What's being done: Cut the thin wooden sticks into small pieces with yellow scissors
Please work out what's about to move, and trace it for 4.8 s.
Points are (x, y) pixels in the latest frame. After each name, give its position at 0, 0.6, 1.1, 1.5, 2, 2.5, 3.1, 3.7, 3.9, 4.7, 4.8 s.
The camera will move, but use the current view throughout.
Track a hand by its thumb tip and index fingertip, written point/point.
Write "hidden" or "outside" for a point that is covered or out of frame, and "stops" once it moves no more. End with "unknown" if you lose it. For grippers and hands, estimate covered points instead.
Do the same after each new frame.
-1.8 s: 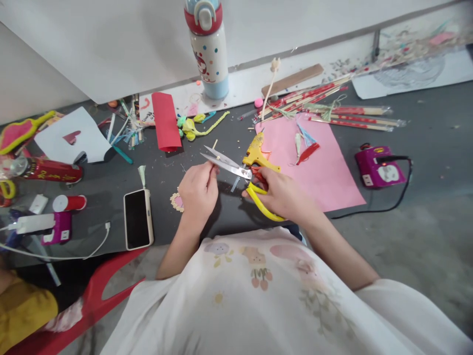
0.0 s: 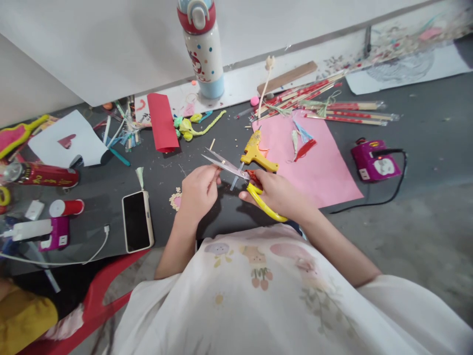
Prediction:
left hand: (216, 174)/(220, 182) (217, 173)/(217, 186) (223, 176)/(222, 188) (221, 170)/(219, 185) (225, 172)/(223, 186) (224, 172)/(222, 187) (223, 172)/(224, 184) (219, 174)/(222, 169) (219, 177)/(223, 178) (221, 174)/(222, 185) (221, 173)/(222, 186)

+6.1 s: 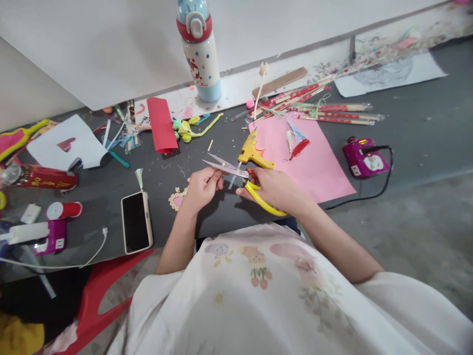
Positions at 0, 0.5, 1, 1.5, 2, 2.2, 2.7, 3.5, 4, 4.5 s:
thin wooden stick: (222, 173) (222, 175) (220, 171) (223, 171) (219, 168) (219, 167) (222, 173) (220, 168) (223, 170) (221, 157)
left hand: (221, 171)/(222, 186) (222, 174)/(222, 191) (220, 170)/(221, 183) (222, 174)/(224, 182) (218, 171)/(220, 181) (217, 169)/(219, 179) (223, 174)/(223, 185) (220, 173)/(222, 173) (223, 177)/(224, 180) (219, 164)/(219, 164)
right hand: (239, 188)/(255, 184) (239, 188)/(253, 183) (237, 185)/(255, 185) (236, 186)/(251, 183) (239, 185)/(255, 185) (239, 185)/(255, 186) (237, 186)/(253, 184) (237, 187)/(254, 187) (237, 186)/(253, 185) (233, 181)/(250, 190)

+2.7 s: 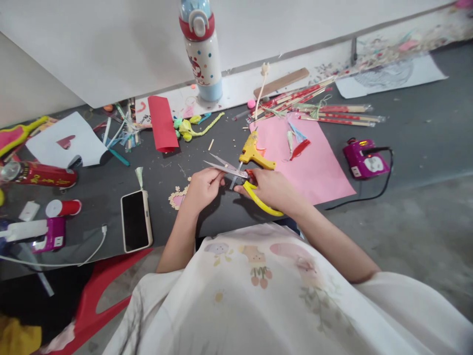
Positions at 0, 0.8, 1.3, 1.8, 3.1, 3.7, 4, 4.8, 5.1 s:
thin wooden stick: (222, 173) (221, 167) (224, 170) (221, 157) (221, 165) stops
left hand: (223, 174)/(223, 185) (220, 173)/(222, 173) (223, 176)/(225, 179) (220, 164)/(220, 163) (220, 168)/(220, 180) (217, 166)/(217, 179) (218, 165)/(219, 176) (220, 169)/(221, 180) (218, 168)/(221, 175)

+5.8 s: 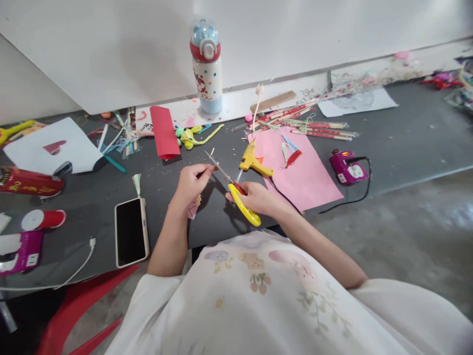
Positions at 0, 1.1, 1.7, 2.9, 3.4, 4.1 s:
yellow-handled scissors: (232, 184) (238, 174) (232, 169) stops
thin wooden stick: (211, 167) (211, 150) (211, 140) (205, 143) (211, 140) (209, 142)
left hand: (213, 169)/(215, 171) (210, 159)/(210, 155) (242, 196)/(234, 161) (245, 194)/(235, 166) (249, 201)/(239, 167) (247, 199)/(236, 166)
right hand: (227, 197)/(240, 201) (229, 186)/(240, 192) (224, 180)/(228, 181) (223, 185)/(225, 184) (226, 185)/(230, 187) (226, 187)/(232, 189)

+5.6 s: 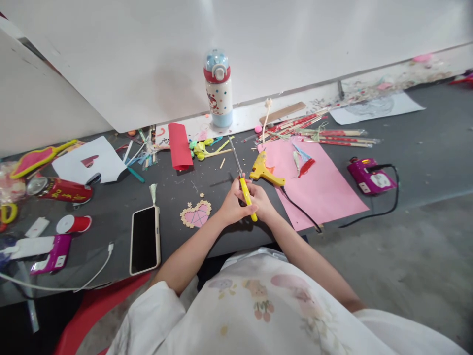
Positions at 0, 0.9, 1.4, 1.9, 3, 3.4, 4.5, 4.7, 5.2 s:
yellow-handled scissors: (242, 177) (240, 177) (236, 174) (224, 167) (227, 178) (230, 176) stops
thin wooden stick: (220, 153) (217, 154) (213, 152) (202, 152) (198, 168) (200, 171) (205, 172) stops
left hand: (258, 209)/(247, 175) (258, 207)/(246, 175) (257, 206)/(242, 175) (242, 192)/(233, 168) (198, 170)/(200, 166) (202, 169)/(203, 168) (207, 172)/(210, 172) stops
right hand: (234, 194)/(241, 197) (233, 195)/(240, 196) (229, 193)/(235, 194) (219, 183)/(225, 185) (232, 190)/(235, 185) (234, 188)/(240, 183) (234, 190)/(243, 185) stops

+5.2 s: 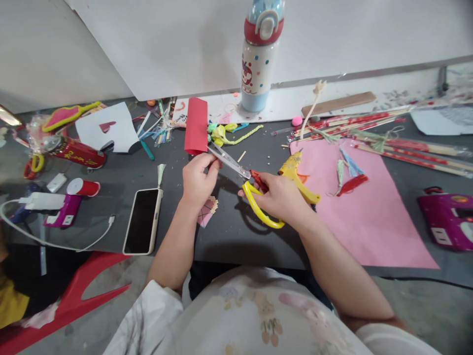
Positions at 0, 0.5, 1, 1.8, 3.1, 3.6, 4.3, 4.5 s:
yellow-handled scissors: (248, 177) (252, 175) (253, 174) (252, 176) (251, 178) (264, 161) (251, 167) (250, 167)
thin wooden stick: (217, 160) (218, 158) (220, 160) (221, 159) (220, 157) (235, 141) (222, 138) (221, 138)
left hand: (219, 161)/(221, 164) (220, 160)/(222, 165) (222, 162)/(225, 168) (222, 162)/(224, 159) (223, 161)/(225, 167) (241, 174)/(238, 173) (272, 212)/(260, 165) (272, 210)/(257, 165)
right hand: (244, 191)/(262, 192) (246, 190)/(261, 187) (246, 191)/(262, 186) (245, 188)/(263, 189) (246, 190)/(264, 193) (252, 172)/(264, 184) (240, 180)/(243, 185) (239, 180)/(243, 185)

